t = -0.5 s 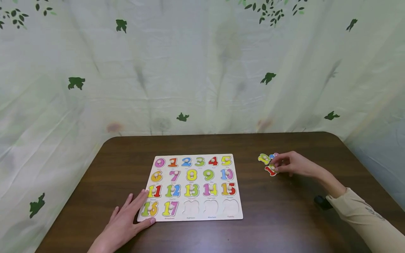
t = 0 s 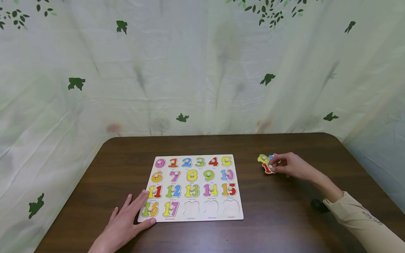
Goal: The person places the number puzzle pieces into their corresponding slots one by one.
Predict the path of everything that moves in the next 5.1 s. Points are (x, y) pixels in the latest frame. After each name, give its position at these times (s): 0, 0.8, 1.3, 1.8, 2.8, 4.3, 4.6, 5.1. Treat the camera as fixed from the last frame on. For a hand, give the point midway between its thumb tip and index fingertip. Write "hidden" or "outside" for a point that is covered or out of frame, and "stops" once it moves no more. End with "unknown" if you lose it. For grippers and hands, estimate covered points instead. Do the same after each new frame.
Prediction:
red and yellow number 18 puzzle piece: (270, 168) (242, 177) (217, 193) (199, 204) (191, 208) stops
right hand: (264, 169) (237, 178) (214, 194) (196, 204) (190, 204) (259, 156) (259, 158) (257, 160)

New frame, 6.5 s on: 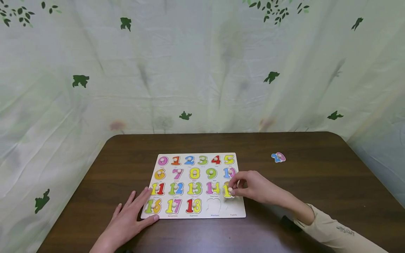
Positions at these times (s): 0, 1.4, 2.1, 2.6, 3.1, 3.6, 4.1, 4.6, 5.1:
yellow and green number 19 puzzle piece: (229, 190) (214, 206) stops
blue and pink number 20 puzzle piece: (278, 157) (278, 157) (278, 157) (278, 157) (279, 157) (277, 158) (269, 167) (249, 185) (234, 204)
right hand: (225, 192) (217, 196) (253, 171) (273, 155) (274, 155) (271, 158) (264, 167) (244, 186) (230, 204)

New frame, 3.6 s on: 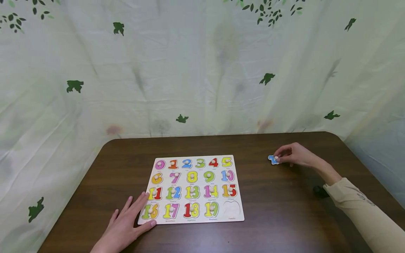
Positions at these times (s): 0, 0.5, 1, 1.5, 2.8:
blue and pink number 20 puzzle piece: (274, 160) (266, 169) (246, 188) (231, 208) (231, 208)
right hand: (269, 159) (262, 169) (242, 188) (228, 207) (227, 209)

